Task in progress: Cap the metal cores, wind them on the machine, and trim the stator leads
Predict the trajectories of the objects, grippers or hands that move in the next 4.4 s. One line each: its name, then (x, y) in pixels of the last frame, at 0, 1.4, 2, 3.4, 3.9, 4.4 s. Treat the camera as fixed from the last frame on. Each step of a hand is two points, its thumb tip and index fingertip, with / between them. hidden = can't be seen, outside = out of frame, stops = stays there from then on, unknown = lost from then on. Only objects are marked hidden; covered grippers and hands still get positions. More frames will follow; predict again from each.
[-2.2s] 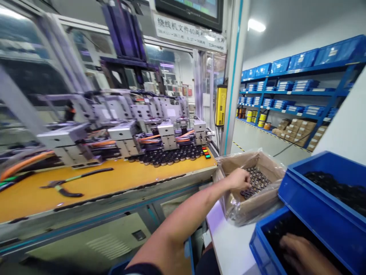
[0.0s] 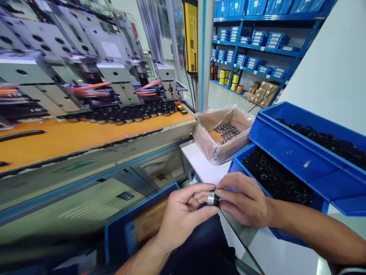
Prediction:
silver metal stator core: (211, 199) (210, 203) (214, 206) (197, 192) (184, 195) (202, 193)
black plastic end cap: (216, 199) (216, 205) (218, 208) hidden hidden hidden
left hand: (218, 211)/(215, 188) (218, 217)/(215, 193) (223, 221)/(218, 197) (207, 203)/(203, 187) (194, 206)/(190, 189) (211, 204)/(207, 183)
right hand: (221, 203)/(216, 197) (220, 209)/(217, 199) (219, 210)/(216, 199) unknown

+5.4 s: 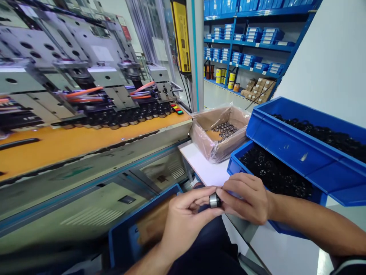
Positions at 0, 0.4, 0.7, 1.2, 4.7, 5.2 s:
black plastic end cap: (218, 200) (214, 202) (211, 200) (214, 193) hidden hidden
left hand: (222, 211)/(217, 190) (214, 210)/(216, 197) (215, 209)/(213, 197) (203, 198)/(209, 183) unknown
right hand: (222, 205)/(217, 194) (222, 207)/(214, 201) (223, 205)/(211, 200) (222, 202)/(218, 195) unknown

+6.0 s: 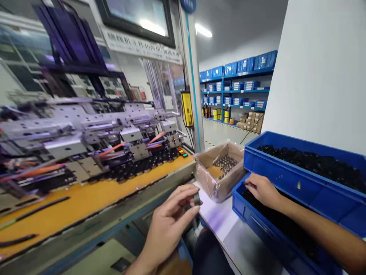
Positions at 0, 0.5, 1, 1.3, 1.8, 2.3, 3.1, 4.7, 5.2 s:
silver metal stator core: (196, 200) (211, 236) (215, 233) (219, 235) (216, 239) (216, 238) (217, 239) (194, 232) (214, 230)
left hand: (199, 205)/(201, 193) (216, 244)/(214, 227) (219, 244)/(216, 224) (225, 247)/(223, 227) (224, 252)/(220, 227) (224, 252)/(220, 227) (228, 249)/(219, 228) (201, 235)/(198, 219) (223, 242)/(219, 222)
right hand: (248, 188)/(247, 191) (224, 241)/(225, 244) (225, 239)/(225, 241) (225, 237)/(224, 241) (226, 241)/(221, 233) (224, 241)/(218, 231) (228, 246)/(217, 234) (268, 153)/(272, 152) (222, 236)/(220, 236)

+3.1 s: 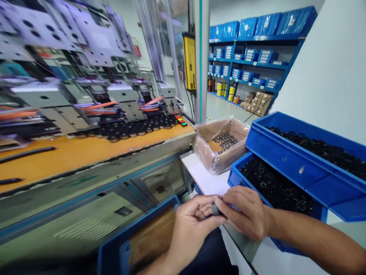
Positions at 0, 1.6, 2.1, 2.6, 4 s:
silver metal stator core: (216, 209) (190, 198) (213, 199) (211, 211) (217, 213)
black plastic end cap: hidden hidden (218, 199) (217, 212) (218, 208)
left hand: (226, 219)/(219, 199) (198, 203)/(196, 187) (220, 212)/(218, 193) (218, 224)/(216, 199) (214, 216)/(219, 207)
right hand: (226, 216)/(217, 205) (285, 132)/(288, 133) (221, 206)/(218, 206) (220, 216)/(218, 206) (224, 216)/(217, 208)

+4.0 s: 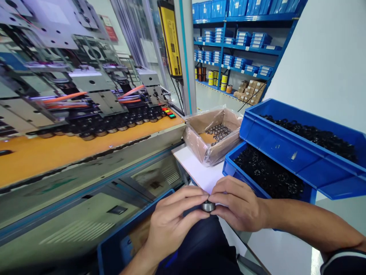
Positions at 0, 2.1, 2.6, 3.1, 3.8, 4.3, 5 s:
silver metal stator core: hidden hidden hidden hidden (189, 195) (199, 213) (201, 215)
black plastic end cap: hidden hidden hidden hidden (205, 199) (203, 213) hidden

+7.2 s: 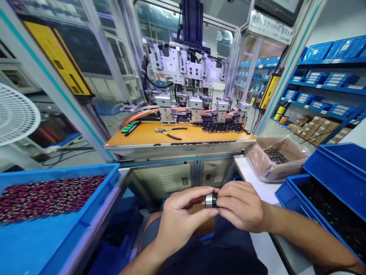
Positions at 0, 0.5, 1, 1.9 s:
silver metal stator core: (209, 201) (160, 189) (152, 148) (150, 34)
black plastic end cap: (214, 199) (164, 188) (155, 146) (150, 33)
left hand: (219, 210)/(217, 192) (170, 198)/(165, 179) (161, 153)/(155, 145) (146, 39)/(148, 38)
right hand: (220, 206)/(219, 206) (168, 193)/(163, 186) (159, 146)/(152, 142) (153, 35)/(148, 19)

